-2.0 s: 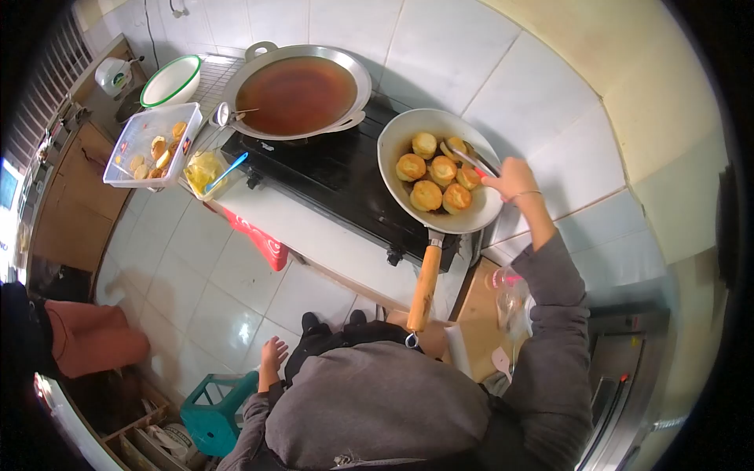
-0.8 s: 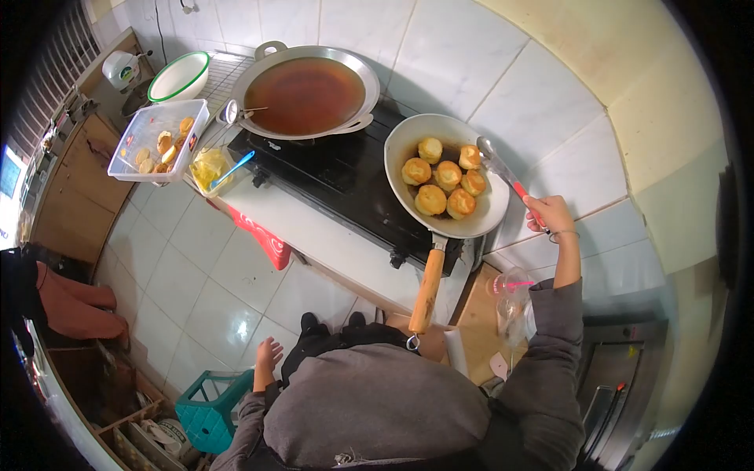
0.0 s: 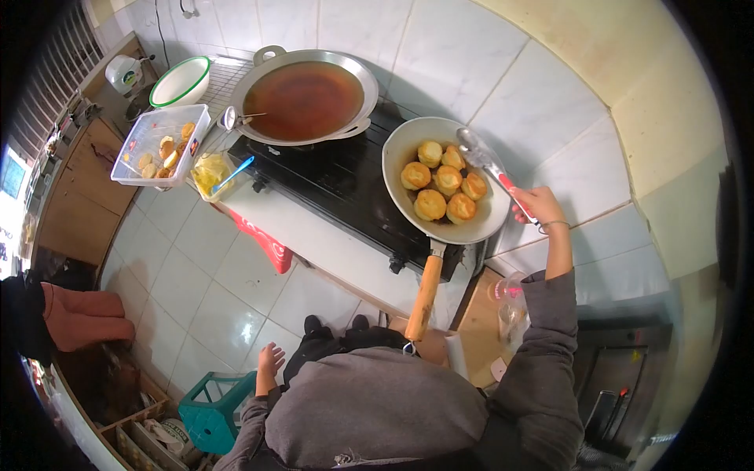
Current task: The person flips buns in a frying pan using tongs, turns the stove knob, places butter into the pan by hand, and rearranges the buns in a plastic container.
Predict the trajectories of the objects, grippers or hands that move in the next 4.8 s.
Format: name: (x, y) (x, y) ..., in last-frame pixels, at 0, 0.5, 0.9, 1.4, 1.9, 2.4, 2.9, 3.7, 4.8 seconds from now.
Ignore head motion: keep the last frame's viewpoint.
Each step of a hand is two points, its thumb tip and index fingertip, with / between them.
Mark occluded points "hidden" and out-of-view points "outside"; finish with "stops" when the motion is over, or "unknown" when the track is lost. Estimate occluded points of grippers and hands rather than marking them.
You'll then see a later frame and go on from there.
metal tongs with red grips: (496, 172) (476, 174) (465, 159) (477, 144) (472, 165) (495, 159) (516, 243) (525, 278) (495, 269)
left hand: (271, 343)/(274, 344) (272, 344)/(276, 344) (252, 317)/(255, 317) (248, 309)/(251, 310) (250, 305)/(253, 307) (241, 291)/(244, 294) (250, 284)/(250, 286) (249, 302)/(252, 298) (252, 314)/(251, 309)
right hand: (511, 189)/(514, 204) (501, 196)/(509, 175) (495, 182)/(499, 179) (500, 168)/(501, 179) (494, 175)/(494, 191) (523, 184)/(477, 179) (530, 295)/(485, 267) (532, 331)/(489, 295) (513, 305)/(480, 304)

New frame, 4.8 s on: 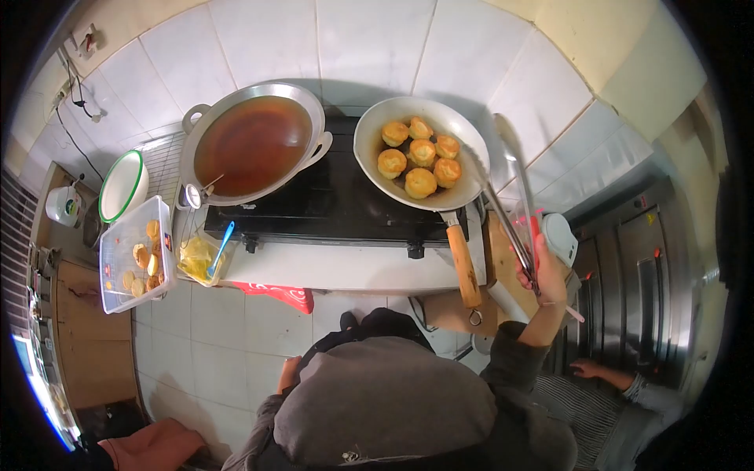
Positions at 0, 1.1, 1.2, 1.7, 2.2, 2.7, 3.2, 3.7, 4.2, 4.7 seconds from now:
metal tongs with red grips: (512, 212) (467, 181) (466, 170) (441, 173) (441, 158) (445, 152) (437, 167) (444, 163) (520, 163) (568, 196)
left hand: (305, 364)/(300, 360) (318, 374)/(315, 370) (318, 369)/(316, 368) (317, 370)/(319, 371) (322, 372)/(322, 371) (320, 366)/(324, 370) (323, 371)/(324, 371) (324, 373)/(321, 371) (301, 359)/(301, 358) (267, 328)/(268, 329)
right hand: (544, 234)/(514, 247) (502, 195)/(510, 212) (498, 194)/(512, 188) (473, 190)/(478, 161) (474, 173)/(482, 158) (482, 157)/(497, 166) (475, 181)/(482, 162) (474, 181)/(483, 157) (547, 211)/(543, 202) (581, 250)/(595, 239)

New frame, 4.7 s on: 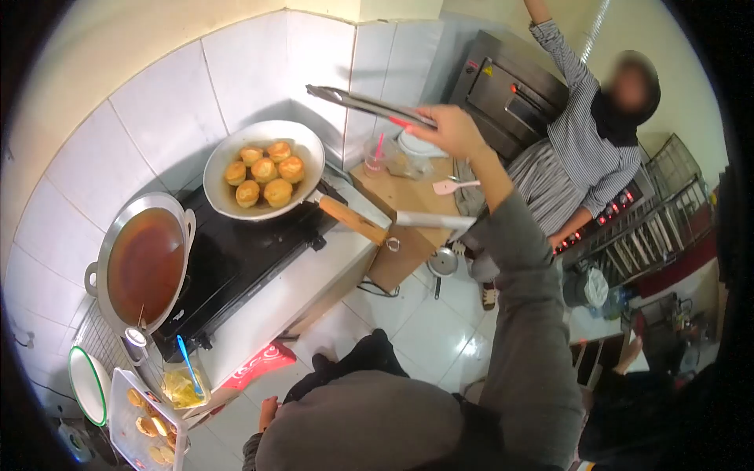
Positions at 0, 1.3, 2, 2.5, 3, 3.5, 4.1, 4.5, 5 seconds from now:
metal tongs with red grips: (372, 107) (365, 85) (371, 92) (382, 108) (342, 156) (319, 143) (346, 116) (343, 132) (315, 167)
left hand: (278, 401)/(280, 401) (297, 384)/(297, 382) (298, 382)/(298, 379) (296, 394)/(296, 390) (293, 396)/(292, 394) (293, 403)/(293, 403) (291, 397)/(290, 396) (287, 410)/(283, 407) (319, 383)/(319, 387)
right hand: (412, 131)/(421, 116) (403, 107)/(415, 93) (407, 115)/(419, 102) (419, 148)/(420, 142) (382, 168)/(387, 151) (359, 160)/(367, 142) (389, 147)/(393, 134) (386, 153)/(387, 159) (341, 152)/(356, 162)

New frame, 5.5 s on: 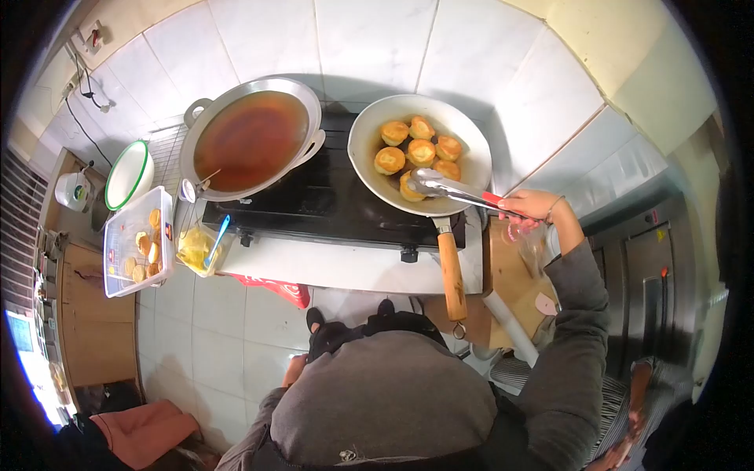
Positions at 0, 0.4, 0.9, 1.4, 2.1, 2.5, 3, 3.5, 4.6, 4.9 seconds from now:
metal tongs with red grips: (467, 195) (467, 194) (474, 188) (476, 161) (485, 156) (537, 214) (564, 204) (556, 179) (532, 59) (559, 75)
left hand: (313, 362)/(309, 355) (311, 358)/(309, 353) (307, 351)/(306, 350) (305, 347)/(306, 349) (308, 351)/(307, 353) (312, 353)/(310, 353) (309, 328)/(310, 331) (319, 356)/(315, 356) outside (390, 452)/(391, 443)
right hand: (501, 202)/(507, 219) (505, 200)/(508, 217) (509, 191)/(511, 210) (503, 166)/(510, 185) (512, 167)/(515, 184) (539, 267)/(523, 252) (571, 264)/(533, 236) (565, 244)/(528, 218) (509, 96)/(551, 112) (531, 87)/(524, 123)

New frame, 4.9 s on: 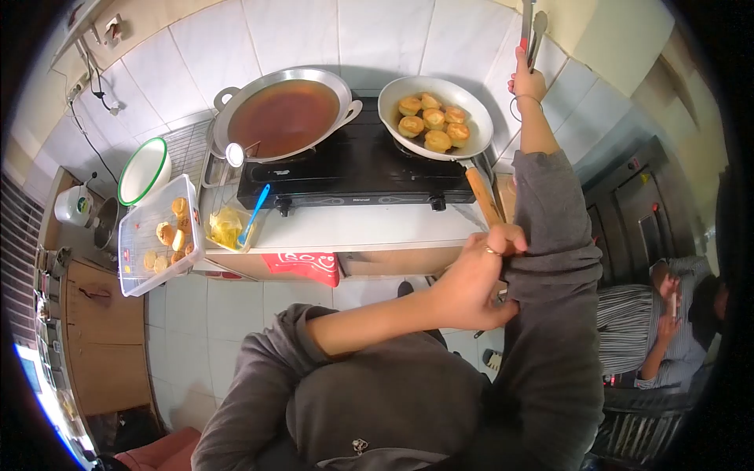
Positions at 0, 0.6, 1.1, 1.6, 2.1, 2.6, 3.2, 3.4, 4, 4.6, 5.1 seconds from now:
metal tongs with red grips: (531, 38) (511, 67) (538, 102) (527, 104) (508, 122) (490, 123) (454, 114) (456, 104) (454, 124) (470, 113) (475, 112)
left hand: (512, 292)/(522, 246) (353, 277)/(356, 271) (347, 336)/(345, 337) (359, 308)/(356, 312) (357, 324)/(357, 328) (358, 333)/(356, 336) (342, 324)/(344, 327) (349, 328)/(348, 330) (349, 327)/(351, 331) (351, 330)/(352, 334) (353, 331)/(354, 336)
right hand: (516, 47)/(514, 74) (530, 104)/(531, 102) (549, 143)/(553, 130) (537, 141)/(540, 127) (538, 145)/(539, 123) (523, 129)/(517, 108) (483, 119)/(480, 106) (486, 112)/(484, 109) (484, 129)/(478, 110) (505, 118)/(497, 99) (504, 117)/(497, 100)

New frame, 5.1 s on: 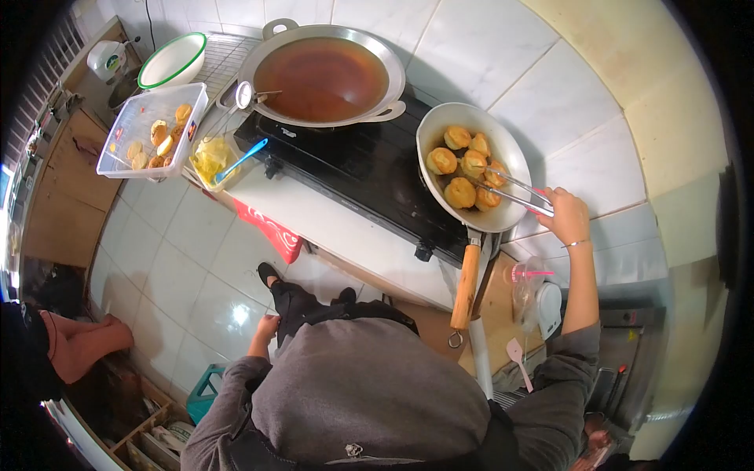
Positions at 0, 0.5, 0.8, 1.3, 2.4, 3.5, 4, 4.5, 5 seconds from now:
metal tongs with red grips: (518, 192) (532, 188) (527, 184) (513, 191) (518, 192) (514, 217) (518, 231) (518, 227) (514, 224)
right hand: (544, 217)/(550, 195) (553, 213)/(552, 207) (550, 208)/(548, 202) (543, 217)/(548, 195) (537, 201)/(534, 218) (540, 242)/(542, 253) (544, 262)/(554, 236) (543, 259)/(542, 249) (538, 256)/(538, 241)

